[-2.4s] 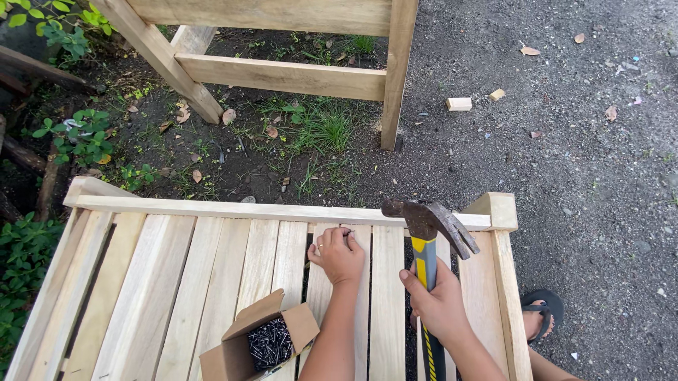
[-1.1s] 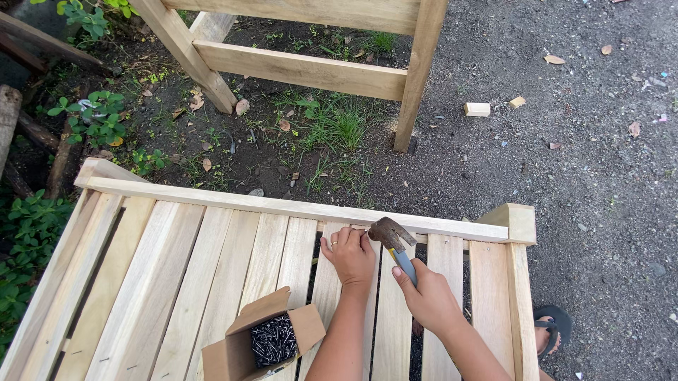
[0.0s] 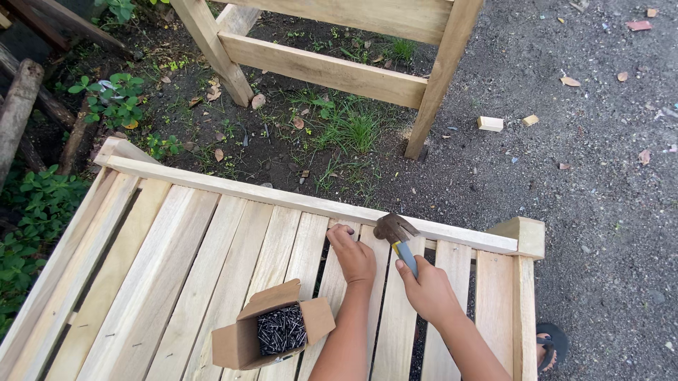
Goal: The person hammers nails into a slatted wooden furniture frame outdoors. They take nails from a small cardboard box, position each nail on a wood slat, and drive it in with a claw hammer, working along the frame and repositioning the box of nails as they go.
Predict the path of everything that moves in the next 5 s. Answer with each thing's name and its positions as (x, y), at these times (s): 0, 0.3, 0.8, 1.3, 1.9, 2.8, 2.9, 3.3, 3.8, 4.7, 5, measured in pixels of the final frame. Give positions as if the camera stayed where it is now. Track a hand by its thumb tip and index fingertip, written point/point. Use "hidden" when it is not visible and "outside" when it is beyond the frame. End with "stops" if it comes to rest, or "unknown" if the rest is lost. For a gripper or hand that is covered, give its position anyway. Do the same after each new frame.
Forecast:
claw hammer with yellow and grey handle: (402, 248) (439, 249) (385, 323) (393, 335) (390, 332) (424, 335) (439, 333) (445, 338) (476, 346) (421, 326) (392, 315)
small cardboard box of nails: (275, 330) (275, 330) (275, 330) (275, 330) (275, 330) (275, 330) (279, 330) (310, 317) (448, 276) (445, 261) (445, 261)
left hand: (353, 242)/(350, 228) (379, 256)/(386, 242) (296, 307)/(303, 296) (290, 296)/(293, 290) (278, 308)/(283, 301) (301, 263)/(303, 255) (296, 281)/(298, 275) (320, 268)/(325, 263) (442, 265)/(447, 259) (329, 291)/(333, 285) (332, 245)/(331, 246)
right hand: (399, 264)/(410, 280) (431, 262)/(431, 277) (373, 329)/(363, 342) (378, 336)/(372, 353) (370, 338)/(369, 353) (396, 341)/(397, 350) (408, 337)/(411, 348) (411, 341)/(415, 350) (438, 345)/(445, 352) (389, 343)/(399, 346) (367, 333)/(375, 336)

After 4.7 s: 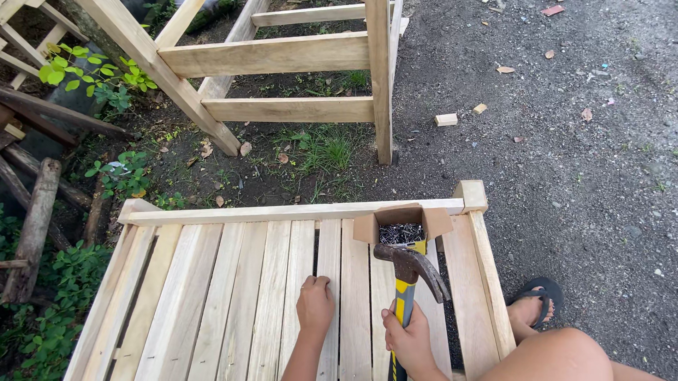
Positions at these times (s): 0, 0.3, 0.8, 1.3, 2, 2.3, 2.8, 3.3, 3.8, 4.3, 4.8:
claw hammer with yellow and grey handle: (405, 289) (378, 285) (376, 254) (381, 259) (371, 263) (370, 260) (357, 233) (352, 234) (354, 228) (445, 231) (433, 232)
small metal nail: hidden (322, 249) (324, 225) (328, 226) (334, 224) (335, 223) (333, 221) hidden hidden hidden hidden
left hand: (326, 282)/(328, 277) (318, 241)/(318, 243) (321, 220)/(320, 223) (325, 224)/(325, 226) (333, 223)/(332, 226) (335, 222)/(334, 225) (334, 223)/(333, 224) (322, 231)/(310, 222) (312, 228)/(302, 217) (394, 215)/(405, 211) (430, 199)/(425, 199)
right hand: (381, 310)/(391, 310) (360, 305)/(368, 307) (373, 266)/(387, 264) (377, 271)/(390, 273) (368, 276)/(381, 279) (366, 275)/(380, 277) (354, 246)/(366, 250) (348, 246)/(360, 249) (348, 243)/(361, 249) (432, 243)/(433, 259) (420, 246)/(424, 262)

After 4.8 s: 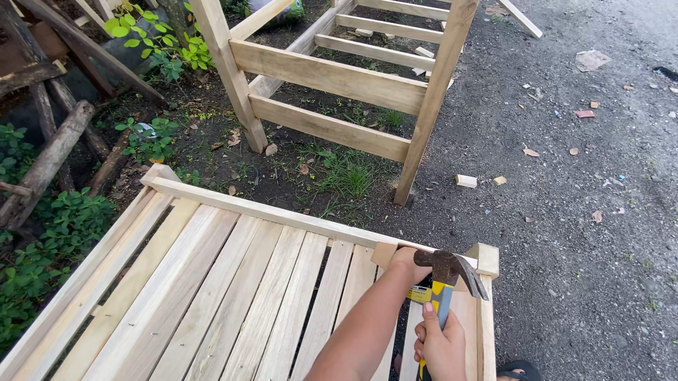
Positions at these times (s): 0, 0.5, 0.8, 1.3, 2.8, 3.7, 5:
claw hammer with yellow and grey handle: (442, 292) (456, 297) (454, 285) (390, 295) (358, 324) (329, 257) (338, 262)
small metal nail: hidden hidden (410, 306) (305, 257) (312, 249) hidden hidden
left hand: (446, 260)/(440, 258) (419, 271)/(419, 270) (408, 308)/(398, 305) (313, 249)/(311, 246) (314, 250)/(310, 242) (306, 254)/(296, 235) (301, 246)/(298, 236)
right hand: (426, 302)/(425, 318) (434, 306)/(434, 317) (420, 302)/(431, 303) (370, 323)/(379, 323) (346, 344)/(354, 345) (328, 265)/(337, 280) (337, 270)/(342, 286)

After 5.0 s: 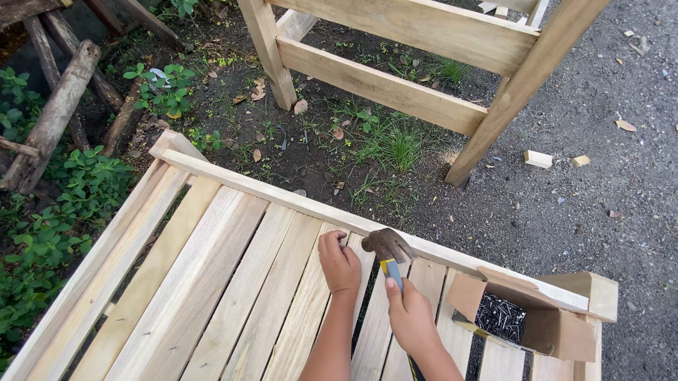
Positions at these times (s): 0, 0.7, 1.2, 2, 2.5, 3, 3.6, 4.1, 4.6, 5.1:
claw hammer with yellow and grey handle: (390, 267) (397, 296) (464, 321) (458, 320) (544, 354) (558, 316) (612, 276) (554, 203) (440, 168) (363, 177)
small metal nail: hidden hidden hidden hidden hidden hidden hidden hidden (389, 303) (306, 238)
left hand: (343, 242)/(340, 230) (365, 233)/(359, 218) (364, 220)/(355, 222) (361, 221)/(344, 212) (405, 325)/(385, 289) (398, 322)/(386, 288) (478, 291)/(473, 286) (444, 280)/(442, 279) (392, 298)/(370, 311) (308, 230)/(304, 238)
right hand: (389, 280)/(393, 296) (395, 305)/(392, 328) (454, 312)/(442, 325) (457, 310)/(458, 317) (497, 375)/(508, 371) (525, 346)/(533, 332) (587, 303)/(585, 291) (561, 224)/(547, 214) (460, 193)/(451, 188) (389, 190)/(382, 189)

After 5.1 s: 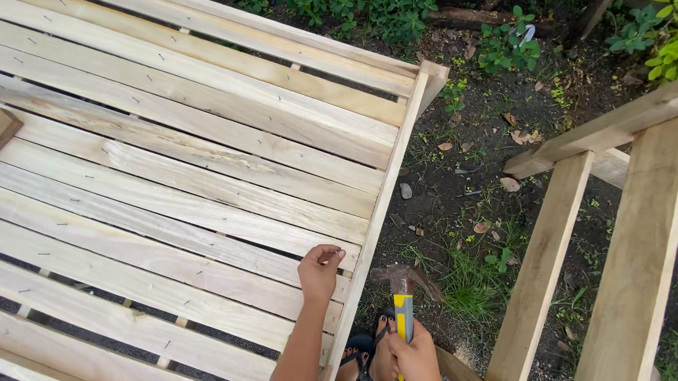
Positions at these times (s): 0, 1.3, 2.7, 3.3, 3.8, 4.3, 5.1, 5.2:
claw hammer with yellow and grey handle: (403, 305) (374, 273) (379, 258) (371, 254) (399, 230) (392, 206) (391, 175) (397, 171)
small cardboard box of nails: outside outside outside (304, 370) (300, 172) (315, 135) stops
small metal nail: (338, 251) (355, 243) hidden hidden hidden hidden hidden hidden
left hand: (344, 252)/(339, 248) (351, 249)/(350, 234) (319, 279)/(324, 265) (291, 341)/(300, 321) (292, 198)/(282, 200) (321, 154)/(317, 152) (313, 173)/(312, 172) (313, 164)/(309, 166)
right hand: (388, 334)/(390, 326) (367, 285)/(366, 295) (370, 271)/(374, 278) (364, 264)/(366, 277) (395, 241)/(389, 256) (387, 216)/(381, 232) (390, 185)/(386, 201) (395, 180)/(393, 196)

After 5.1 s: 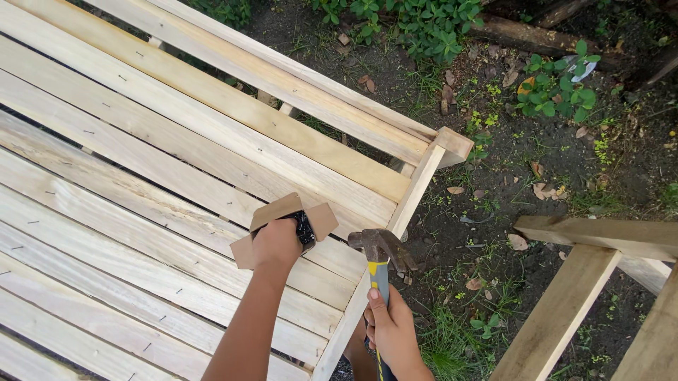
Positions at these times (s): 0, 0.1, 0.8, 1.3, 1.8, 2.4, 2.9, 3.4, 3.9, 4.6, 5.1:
claw hammer with yellow and grey handle: (378, 272) (387, 267) (430, 263) (438, 267) (430, 262) (432, 259) (435, 253) (431, 252) (415, 237) (413, 224) (424, 220)
left hand: (293, 237)/(292, 235) (293, 232)/(288, 233) (385, 200)/(386, 196) (384, 173)/(381, 167) (389, 196)/(387, 195) (395, 205)/(395, 203) (398, 203)/(397, 201) (397, 206)/(396, 204) (398, 208)/(397, 202) (376, 194)/(378, 183) (370, 179)/(374, 164)
right hand: (373, 289)/(367, 302) (381, 282)/(377, 298) (422, 274)/(416, 286) (426, 275)/(419, 286) (414, 272)/(411, 282) (416, 269)/(413, 277) (416, 263)/(415, 271) (411, 262)/(411, 268) (404, 244)/(401, 257) (406, 233)/(404, 245) (408, 226)/(406, 236)

